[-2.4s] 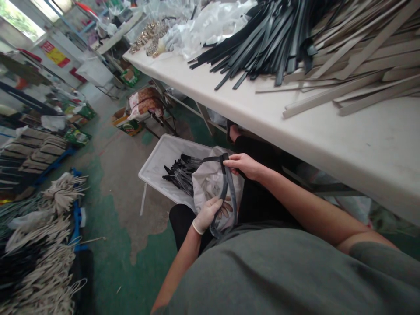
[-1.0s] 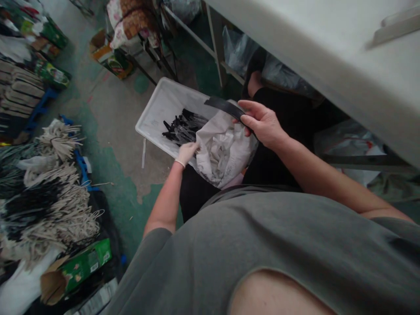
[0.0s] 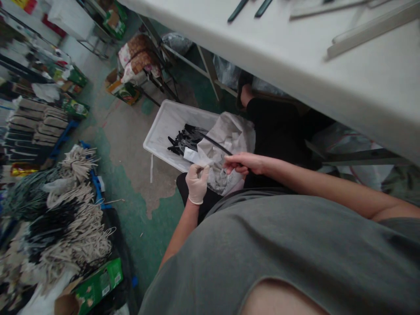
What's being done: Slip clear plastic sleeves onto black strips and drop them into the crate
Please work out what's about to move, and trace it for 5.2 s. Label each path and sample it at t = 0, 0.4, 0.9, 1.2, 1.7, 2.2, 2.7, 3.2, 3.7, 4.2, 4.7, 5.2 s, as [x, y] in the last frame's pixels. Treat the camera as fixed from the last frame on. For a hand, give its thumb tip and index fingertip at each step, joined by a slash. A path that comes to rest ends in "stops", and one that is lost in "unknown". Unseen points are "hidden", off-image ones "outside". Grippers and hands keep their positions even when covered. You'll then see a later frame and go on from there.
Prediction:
black strip: [220, 147] [215, 134] [208, 124] [206, 131] [213, 128] [220, 156] [220, 160] [218, 160] [216, 160] [215, 160] [219, 160] [223, 163]
black strip: [218, 144] [214, 131] [208, 121] [206, 128] [211, 125] [225, 138] [219, 155] [213, 156] [213, 155] [203, 156] [210, 156] [209, 150]
clear plastic sleeve: [198, 159] [230, 169] [221, 160] [220, 164] [189, 150] [197, 158] [198, 162] [198, 160] [191, 162] [194, 165] [198, 162] [211, 164]
left hand: [208, 167]/[204, 169] [215, 177]/[217, 169] [226, 171]/[227, 169] [236, 180]/[237, 183] [160, 141]/[167, 147] [189, 155]/[193, 154] [191, 157]/[195, 158] [203, 157]/[206, 160] [199, 155]/[201, 157] [205, 154]/[208, 156] [203, 156]/[205, 157] [218, 155]/[222, 153]
right hand: [223, 156]/[226, 165] [217, 157]/[222, 157] [216, 141]/[220, 143] [214, 145]/[218, 146] [221, 139]/[218, 148] [231, 156]/[230, 156] [233, 161]/[235, 163] [223, 162]/[227, 167] [222, 159]/[230, 166] [220, 159]/[228, 165] [225, 161]/[234, 167] [216, 154]/[215, 152]

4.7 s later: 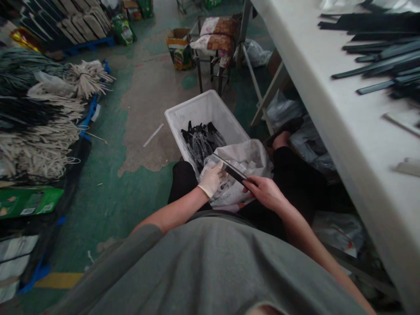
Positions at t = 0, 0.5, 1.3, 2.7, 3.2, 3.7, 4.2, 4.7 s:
black strip: [236, 176] [236, 181] [241, 197] [200, 140] hidden hidden hidden hidden
black strip: [231, 167] [232, 161] hidden [284, 137] [291, 146] [279, 161] [243, 167] [237, 166]
clear plastic sleeve: [215, 164] [225, 174] [235, 195] [201, 147] hidden hidden hidden hidden
left hand: [224, 162]/[225, 164] [237, 171]/[242, 172] [202, 140]/[205, 138] [202, 128]/[201, 133] unknown
right hand: [243, 181]/[246, 191] [237, 170]/[235, 166] unknown

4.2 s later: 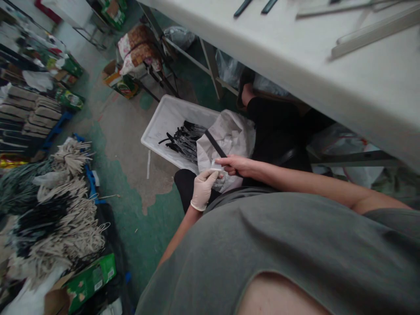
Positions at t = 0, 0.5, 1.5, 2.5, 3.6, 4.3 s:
black strip: [217, 146] [211, 149] [214, 157] [218, 155] [230, 166] [211, 154]
clear plastic sleeve: [217, 167] [215, 165] [193, 154] [191, 155] [193, 160] [196, 154]
left hand: [218, 172]/[220, 175] [226, 172]/[227, 174] [193, 151]/[198, 150] [203, 151]/[207, 150] [189, 152]/[192, 150] [202, 150]/[207, 150]
right hand: [212, 160]/[221, 165] [212, 159]/[216, 162] [221, 161]/[230, 169] [223, 157]/[211, 145] [263, 189]/[240, 183] [211, 152]/[206, 157]

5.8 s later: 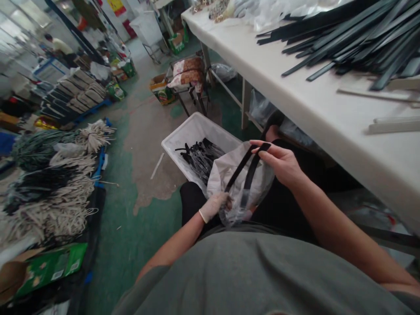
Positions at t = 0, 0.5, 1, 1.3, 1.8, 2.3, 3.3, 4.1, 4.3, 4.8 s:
black strip: [244, 199] [181, 147] hidden hidden hidden hidden hidden hidden hidden hidden
clear plastic sleeve: [241, 208] [187, 150] hidden hidden hidden hidden hidden hidden hidden hidden
clear plastic sleeve: hidden hidden hidden hidden hidden hidden [248, 165] [217, 163] [219, 169] [219, 168]
left hand: [229, 193]/[231, 201] [177, 137]/[170, 137] [233, 182]/[229, 181] [231, 181]/[224, 178] [219, 178]/[219, 181] [237, 171]/[235, 176] [219, 196]/[216, 184] [224, 161]/[217, 151] [212, 156]/[213, 152] [215, 159]/[208, 167]
right hand: [259, 151]/[253, 152] [217, 194]/[207, 188] [238, 204]/[233, 203] [238, 201]/[233, 201] [240, 194]/[235, 195] [240, 198]/[236, 199] [239, 168]/[235, 172] [230, 181]/[228, 190] [234, 187]/[232, 195] [239, 184]/[234, 184]

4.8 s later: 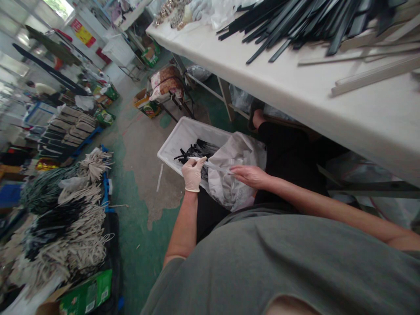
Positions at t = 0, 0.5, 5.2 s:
clear plastic sleeve: [211, 164] [227, 166] hidden
left hand: [205, 157]/[201, 166] [227, 174]/[231, 170] unknown
right hand: [234, 175]/[230, 176] [223, 159]/[220, 176] unknown

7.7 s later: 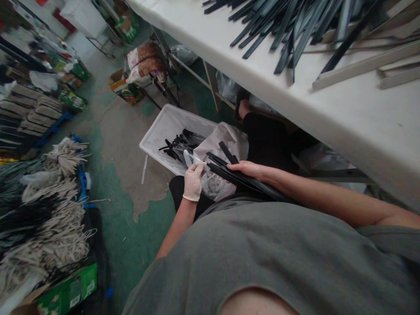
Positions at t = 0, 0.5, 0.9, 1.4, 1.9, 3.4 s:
clear plastic sleeve: [191, 161] [195, 161] [201, 170] stops
bundle of black strips: [241, 178] [247, 173] [234, 176] [232, 178] [232, 178] [231, 183]
right hand: [224, 168]/[224, 175] [223, 167]/[233, 167] [221, 176]/[226, 174] [219, 181]/[228, 181] [218, 179]/[228, 179] [217, 184]/[227, 183]

